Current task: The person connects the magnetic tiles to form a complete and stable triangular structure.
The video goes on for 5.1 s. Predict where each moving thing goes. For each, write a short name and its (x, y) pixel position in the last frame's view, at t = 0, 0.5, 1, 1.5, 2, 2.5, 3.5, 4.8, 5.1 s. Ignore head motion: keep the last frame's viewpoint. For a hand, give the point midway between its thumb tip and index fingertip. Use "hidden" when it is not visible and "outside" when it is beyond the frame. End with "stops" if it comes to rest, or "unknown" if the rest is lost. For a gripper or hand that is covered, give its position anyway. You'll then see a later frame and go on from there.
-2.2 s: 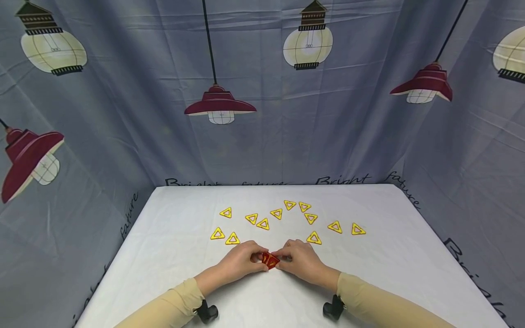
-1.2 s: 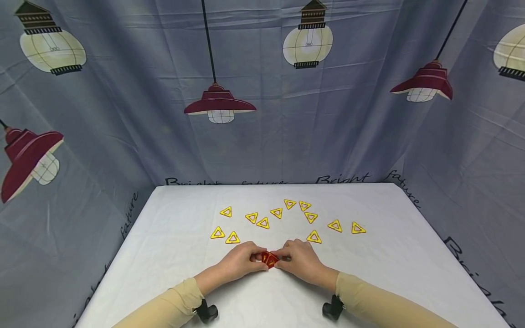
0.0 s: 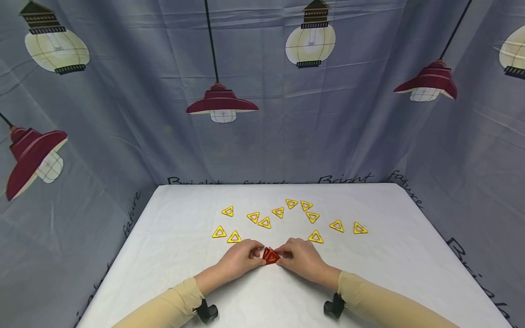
red magnetic tile pyramid: (271, 256) (263, 243) (257, 236) stops
yellow and red triangular magnetic tile: (219, 232) (219, 232) (219, 232) (219, 232) (219, 232) (219, 232) (219, 232) (216, 236) (215, 246)
left hand: (270, 257) (262, 247) (257, 242) (254, 240) (253, 236) (242, 231) (227, 242) (222, 249) (219, 258)
right hand: (281, 258) (274, 247) (268, 240) (266, 238) (266, 238) (270, 239) (301, 237) (319, 250) (319, 250)

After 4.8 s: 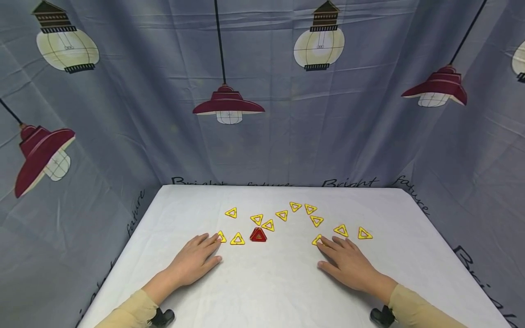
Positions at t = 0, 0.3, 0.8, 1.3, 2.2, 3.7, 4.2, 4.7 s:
yellow and red triangular magnetic tile: (220, 238) (218, 248) (237, 266) (268, 271) (273, 270) hidden (273, 270) (273, 270)
yellow and red triangular magnetic tile: (319, 241) (319, 241) (319, 241) (319, 241) (308, 257) (298, 271) stops
left hand: (225, 250) (223, 259) (239, 276) (270, 283) (275, 282) unknown

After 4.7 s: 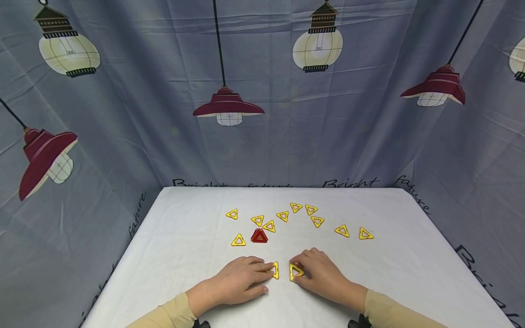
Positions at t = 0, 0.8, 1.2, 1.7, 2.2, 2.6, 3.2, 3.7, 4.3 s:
yellow and red triangular magnetic tile: (295, 272) (294, 268) (289, 268) (285, 269) (281, 269) (281, 267) stops
right hand: (297, 274) (294, 271) (290, 272) (285, 273) (282, 273) (284, 271) (287, 268) stops

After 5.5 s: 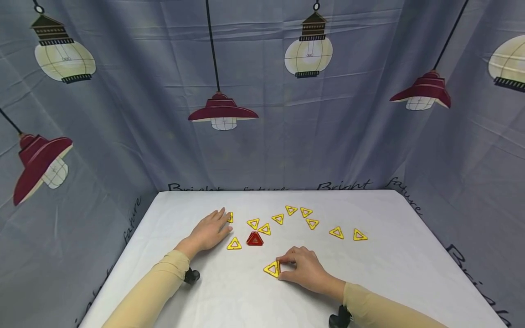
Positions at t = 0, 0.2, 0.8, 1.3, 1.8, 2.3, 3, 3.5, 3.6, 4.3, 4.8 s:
yellow and red triangular magnetic tile: (229, 218) (228, 218) (225, 222) (216, 237) (217, 258) (241, 267) (253, 264) stops
left hand: (235, 222) (234, 224) (233, 231) (223, 247) (223, 269) (247, 280) (258, 276) (259, 267) stops

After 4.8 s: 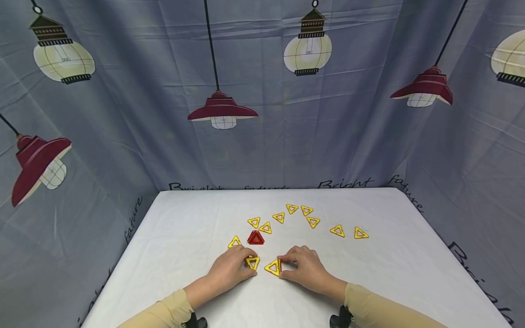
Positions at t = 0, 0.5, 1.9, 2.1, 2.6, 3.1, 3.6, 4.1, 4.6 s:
yellow and red triangular magnetic tile: (253, 262) (255, 263) (267, 260) (269, 261) (269, 260) (270, 260) (270, 261) (273, 262) (275, 261)
left hand: (261, 267) (263, 267) (273, 259) (275, 260) (277, 261) (277, 262) (273, 265) (275, 263) (278, 256)

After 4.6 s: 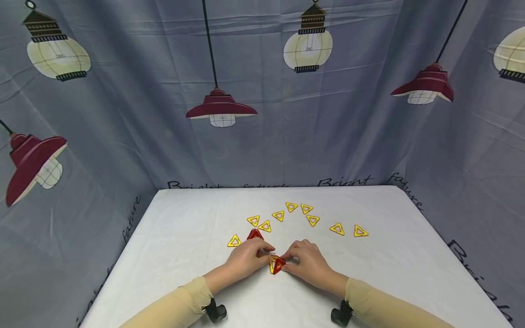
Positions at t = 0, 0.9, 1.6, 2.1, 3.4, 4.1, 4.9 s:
left hand: (277, 255) (233, 235) (239, 238) (239, 240) (235, 242) (239, 249) (240, 255)

